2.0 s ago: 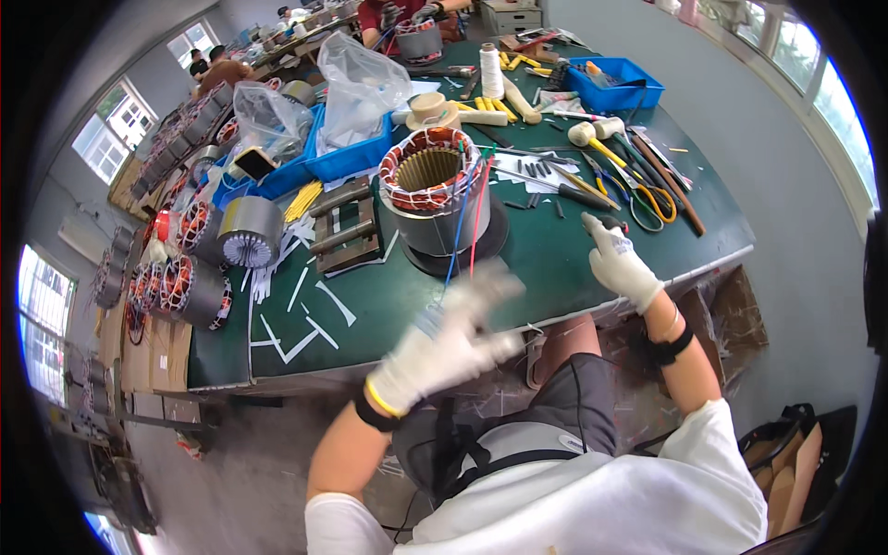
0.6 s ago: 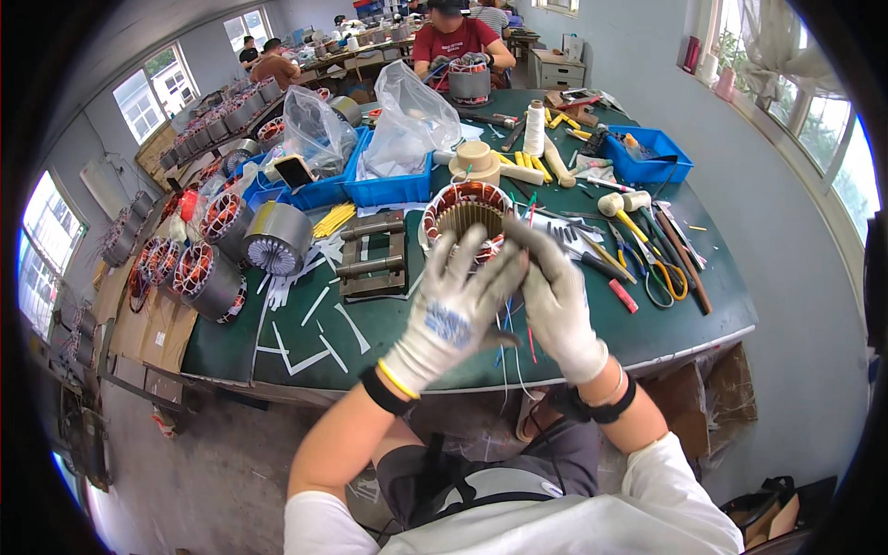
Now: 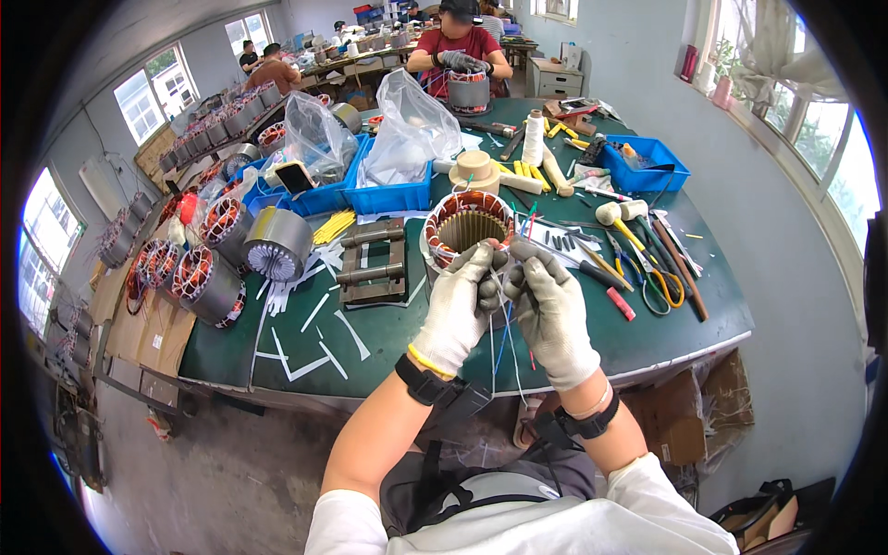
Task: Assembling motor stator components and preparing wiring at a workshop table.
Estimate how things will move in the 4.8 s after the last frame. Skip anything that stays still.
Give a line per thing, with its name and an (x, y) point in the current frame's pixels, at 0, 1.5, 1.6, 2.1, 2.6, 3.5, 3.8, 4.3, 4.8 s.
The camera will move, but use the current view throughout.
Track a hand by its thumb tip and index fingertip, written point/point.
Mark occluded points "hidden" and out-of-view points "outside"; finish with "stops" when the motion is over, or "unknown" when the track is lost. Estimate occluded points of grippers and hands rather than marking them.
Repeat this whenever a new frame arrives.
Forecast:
white lacing cord: (506, 319) (491, 367) (478, 373) (458, 377) (460, 359) (456, 344) (473, 335) (476, 285) (492, 301)
left hand: (483, 243)/(496, 244) (475, 320)/(477, 322) (469, 369)/(472, 363) (456, 460)/(463, 454) (461, 315)/(470, 319) (445, 329)/(467, 331) (476, 290)/(476, 284) (463, 301)/(477, 290) (487, 315)/(483, 313)
right hand: (533, 258)/(516, 243) (530, 380)/(508, 370) (535, 363)/(515, 355) (455, 395)/(461, 393) (502, 389)/(499, 374) (491, 328)/(488, 315) (487, 298)/(484, 288) (493, 301)/(475, 284) (645, 328)/(639, 298)

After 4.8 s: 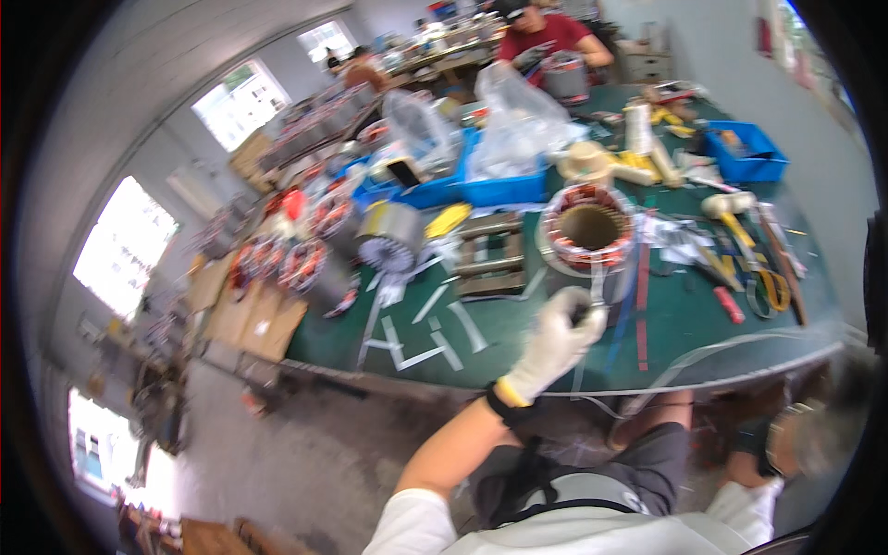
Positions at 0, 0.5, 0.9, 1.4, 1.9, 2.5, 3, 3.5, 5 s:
white lacing cord: (597, 298) (611, 348) (607, 352) (605, 351) (613, 353) (603, 355) (617, 323) (612, 336) (610, 361)
left hand: (592, 313)/(588, 310) (596, 314)/(591, 314) (599, 315)/(594, 314) (596, 315)/(593, 315) (608, 313)/(604, 313) (585, 307)/(590, 308) (604, 328)/(606, 323) (582, 271)/(591, 245) (575, 252)/(584, 241)
right hand: (742, 329)/(737, 295) (655, 296)/(650, 268) (604, 263)/(602, 236) (526, 214)/(532, 186) (455, 168)/(465, 144) (601, 315)/(595, 306) (628, 324)/(622, 320) (628, 374)/(607, 373) (590, 261)/(603, 257)

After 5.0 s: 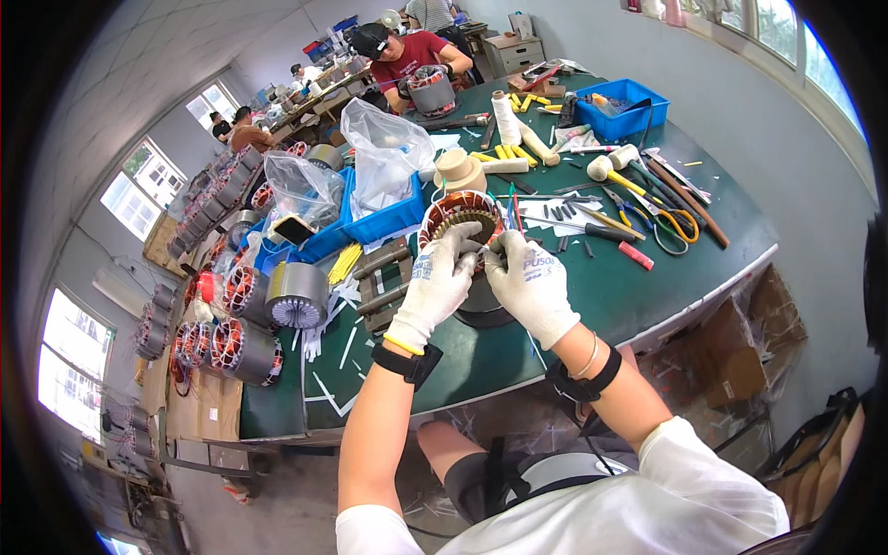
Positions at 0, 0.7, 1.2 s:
white lacing cord: (534, 347) (549, 366) (520, 331)
left hand: (469, 255)/(476, 242) (474, 262)/(481, 248) (477, 273)/(483, 254)
right hand: (485, 260)/(498, 251) (492, 279)/(510, 262) (488, 271)/(475, 276)

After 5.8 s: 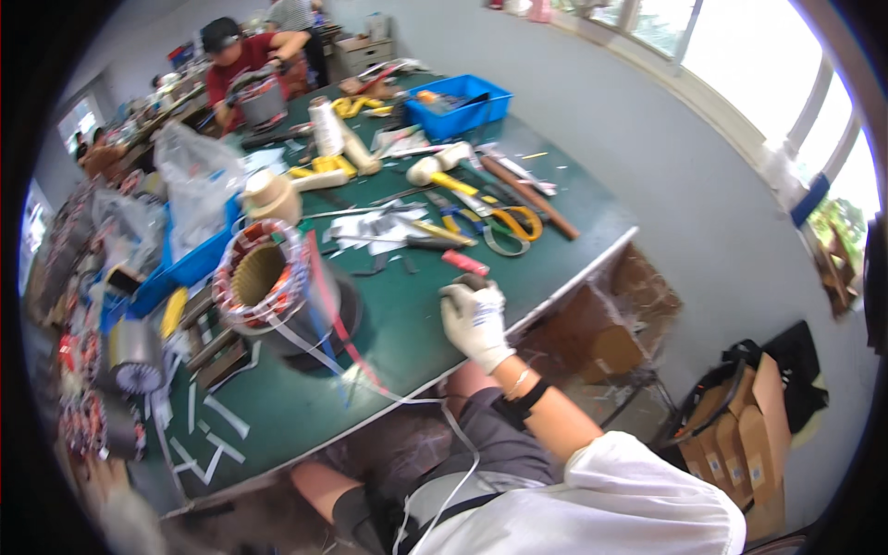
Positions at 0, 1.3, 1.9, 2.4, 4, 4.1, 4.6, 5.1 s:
white lacing cord: (402, 400) (324, 378) (388, 390) (415, 386) (374, 395) (384, 400) (388, 399) (397, 399)
copper-wound motor stator: (273, 287) (273, 287) (283, 281) (285, 273) (277, 288) (282, 285) (290, 279) (290, 279)
left hand: (158, 485)/(131, 463) (305, 425)/(313, 406) (301, 287)/(286, 247) (303, 295)/(280, 247) (212, 281)/(220, 266) (218, 280)/(226, 269) (263, 276)/(264, 268) (264, 284)/(264, 273)
right hand: (453, 299)/(449, 292) (371, 392)/(331, 366) (422, 313)/(402, 303) (381, 262)/(385, 255) (317, 261)/(315, 247) (319, 254)/(313, 247) (314, 258)/(304, 253) (314, 260)/(305, 256)

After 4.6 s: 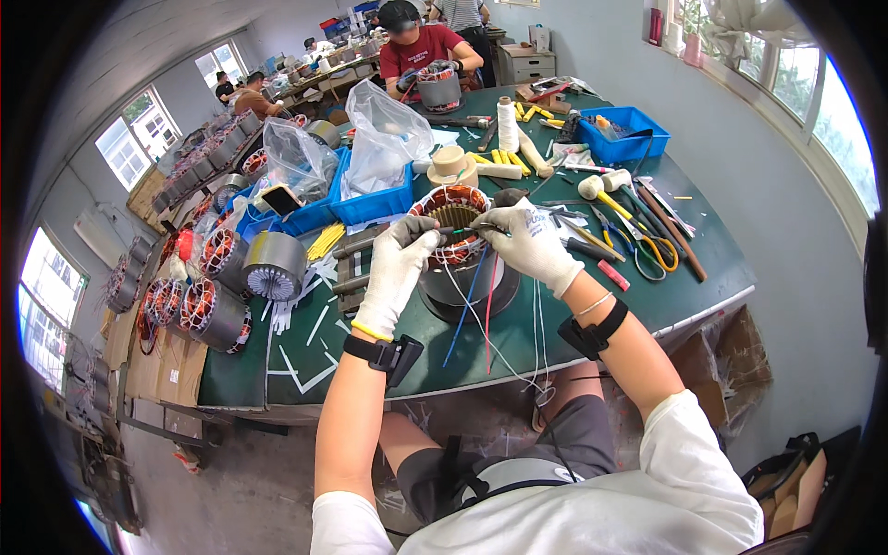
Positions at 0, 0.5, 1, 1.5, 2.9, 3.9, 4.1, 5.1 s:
white lacing cord: (513, 370) (519, 373) (518, 372) (523, 368) (513, 366) (511, 364) (554, 367) (494, 367)
blue lead wire: (468, 298) (468, 298) (468, 298) (468, 298) (468, 298) (518, 323) (522, 304) (537, 234)
left hand: (436, 231)/(436, 225) (433, 239)/(433, 231) (461, 235)/(445, 228) (457, 237)/(447, 243) (465, 242)/(462, 239) (442, 311)/(453, 272) (426, 338)/(435, 324) (467, 249)/(461, 246)
right hand: (486, 230)/(476, 224) (484, 232)/(474, 227) (482, 234)/(473, 227) (488, 235)/(482, 231) (479, 233)/(478, 231) (490, 250)/(499, 230) (486, 250)/(479, 225) (577, 274)/(593, 266)

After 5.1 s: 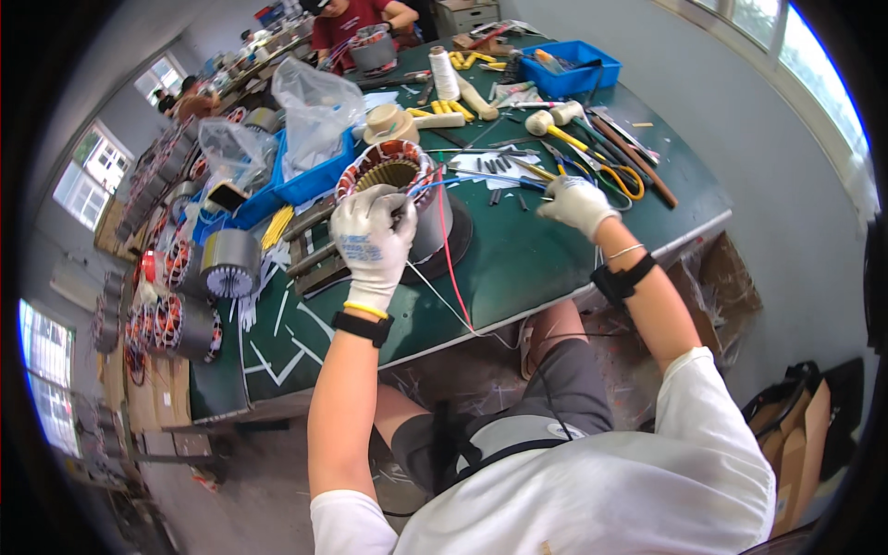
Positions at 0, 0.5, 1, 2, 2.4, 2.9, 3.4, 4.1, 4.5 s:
white lacing cord: (465, 323) (458, 318) (456, 320) (453, 319) (452, 316) (461, 324) (459, 336) (466, 344) (458, 337)
blue lead wire: (486, 178) (471, 196) (446, 192) (420, 190) (426, 191) (428, 188) (469, 188) stops
left hand: (409, 205)/(402, 203) (442, 289)/(424, 255) (382, 230)/(376, 219) (392, 214)/(388, 214) (407, 203)/(398, 209) (411, 194)/(399, 203) (400, 217)/(382, 191) (448, 287)/(447, 271) (453, 296)/(453, 272)
right hand: (538, 214)/(555, 205) (519, 261)/(518, 249) (436, 200)/(429, 185) (433, 198)/(419, 190) (434, 196)/(422, 182) (446, 194)/(438, 182) (516, 219)/(511, 212) (515, 225)/(510, 222) (463, 285)/(457, 278)

